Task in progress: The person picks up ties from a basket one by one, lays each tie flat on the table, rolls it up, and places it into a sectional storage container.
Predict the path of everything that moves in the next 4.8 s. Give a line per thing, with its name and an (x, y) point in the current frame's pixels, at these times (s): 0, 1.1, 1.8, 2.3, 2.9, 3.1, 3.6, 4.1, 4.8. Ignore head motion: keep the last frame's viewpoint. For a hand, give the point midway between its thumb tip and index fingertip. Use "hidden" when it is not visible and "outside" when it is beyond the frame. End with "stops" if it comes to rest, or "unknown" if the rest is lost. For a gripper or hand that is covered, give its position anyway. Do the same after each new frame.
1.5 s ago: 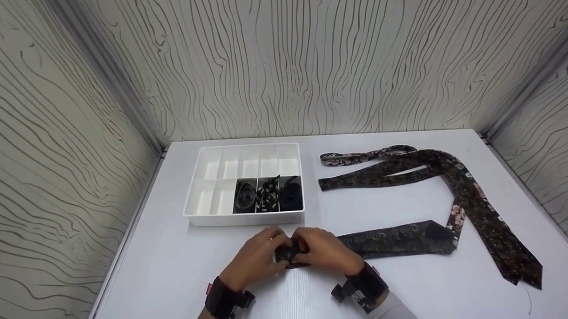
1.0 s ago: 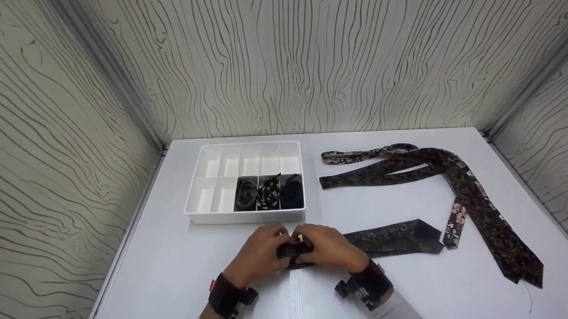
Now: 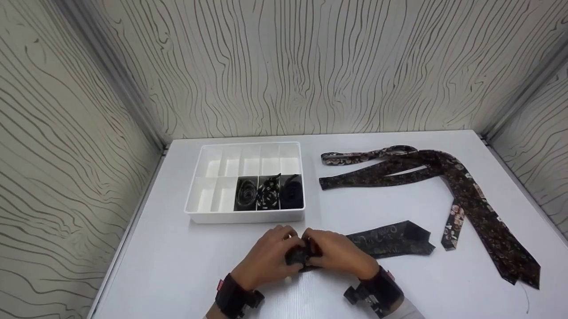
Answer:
dark green paisley tie: (364, 244) (363, 245) (365, 244) (365, 244) (365, 242) (325, 257) stops
left hand: (309, 265) (316, 268) (319, 267) (324, 268) (329, 268) (330, 267) (327, 268) (327, 269) (328, 263)
right hand: (312, 261) (315, 266) (320, 265) (323, 265) (328, 266) (330, 265) (331, 260) stops

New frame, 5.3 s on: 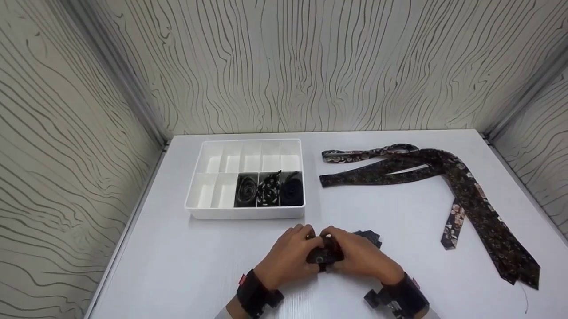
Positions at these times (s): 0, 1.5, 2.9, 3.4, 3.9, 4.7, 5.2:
dark green paisley tie: (326, 253) (326, 249) (326, 255) (324, 253) (322, 250) (315, 237) (290, 202)
left hand: (330, 264) (325, 258) (331, 264) (333, 254) (328, 244) (322, 244) (295, 210)
right hand: (331, 260) (332, 256) (333, 261) (334, 259) (331, 252) (325, 242) (322, 204)

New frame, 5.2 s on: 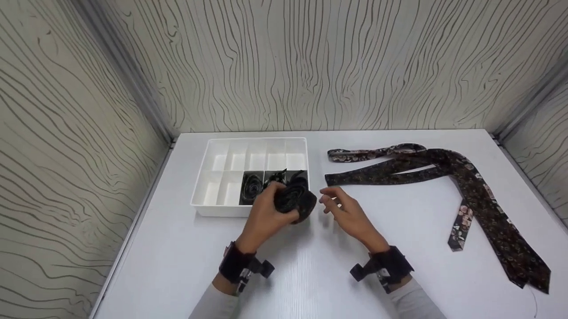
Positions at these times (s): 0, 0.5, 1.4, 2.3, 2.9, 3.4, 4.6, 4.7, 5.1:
dark green paisley tie: (296, 200) (252, 148) (257, 151) (256, 154) stops
dark brown patterned tie: (454, 167) (454, 167) (454, 167) (454, 167) (448, 165) (432, 180) (346, 228) (346, 227) (347, 235)
left hand: (300, 208) (257, 157) (259, 156) (263, 167) (272, 166) (316, 233) (223, 232) (218, 231) (208, 230)
right hand: (327, 203) (312, 200) (313, 201) (312, 200) (341, 199) (324, 231) (450, 233) (455, 233) (460, 236)

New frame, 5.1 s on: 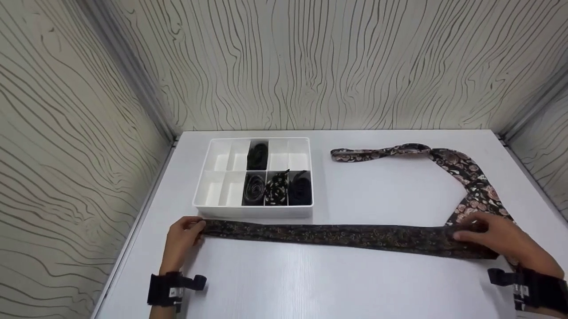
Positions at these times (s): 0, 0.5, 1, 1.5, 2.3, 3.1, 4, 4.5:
dark brown patterned tie: (351, 236) (351, 237) (354, 236) (359, 237) (361, 238) stops
left hand: (210, 229) (212, 233) (225, 229) (243, 231) (245, 241) (248, 242) (251, 242) (255, 247)
right hand: (464, 237) (447, 229) (403, 248) (403, 248) (279, 250) (256, 251) (258, 248) (260, 247)

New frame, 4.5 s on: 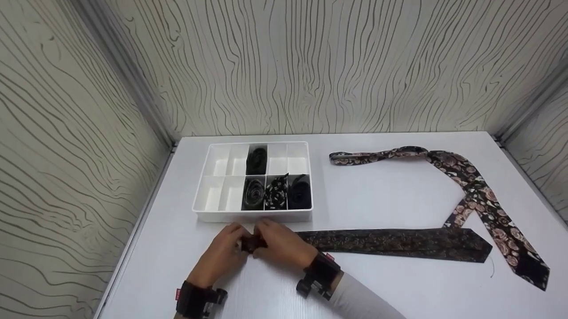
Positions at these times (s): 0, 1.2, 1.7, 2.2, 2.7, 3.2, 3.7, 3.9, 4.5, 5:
left hand: (256, 252) (271, 256) (271, 254) (272, 257) (274, 259) (281, 257) (283, 257) (284, 259) (286, 258) (282, 261)
right hand: (260, 251) (272, 257) (272, 256) (274, 257) (277, 258) (282, 256) (286, 256) (288, 257) (298, 260) (298, 265)

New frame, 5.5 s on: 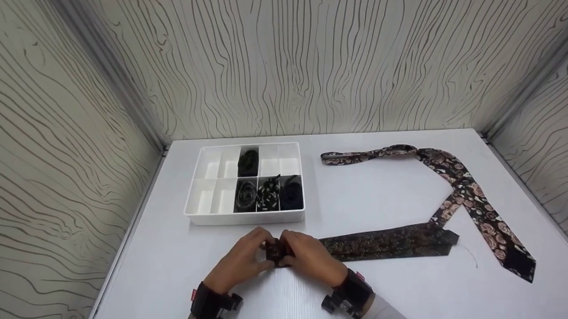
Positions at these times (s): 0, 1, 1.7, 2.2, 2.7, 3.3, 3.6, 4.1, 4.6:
left hand: (281, 262) (295, 267) (305, 270) (308, 268) (308, 267) (315, 268) (317, 271) stops
right hand: (286, 261) (297, 266) (305, 267) (307, 265) (307, 263) (311, 268) (313, 269) (319, 272) (318, 271)

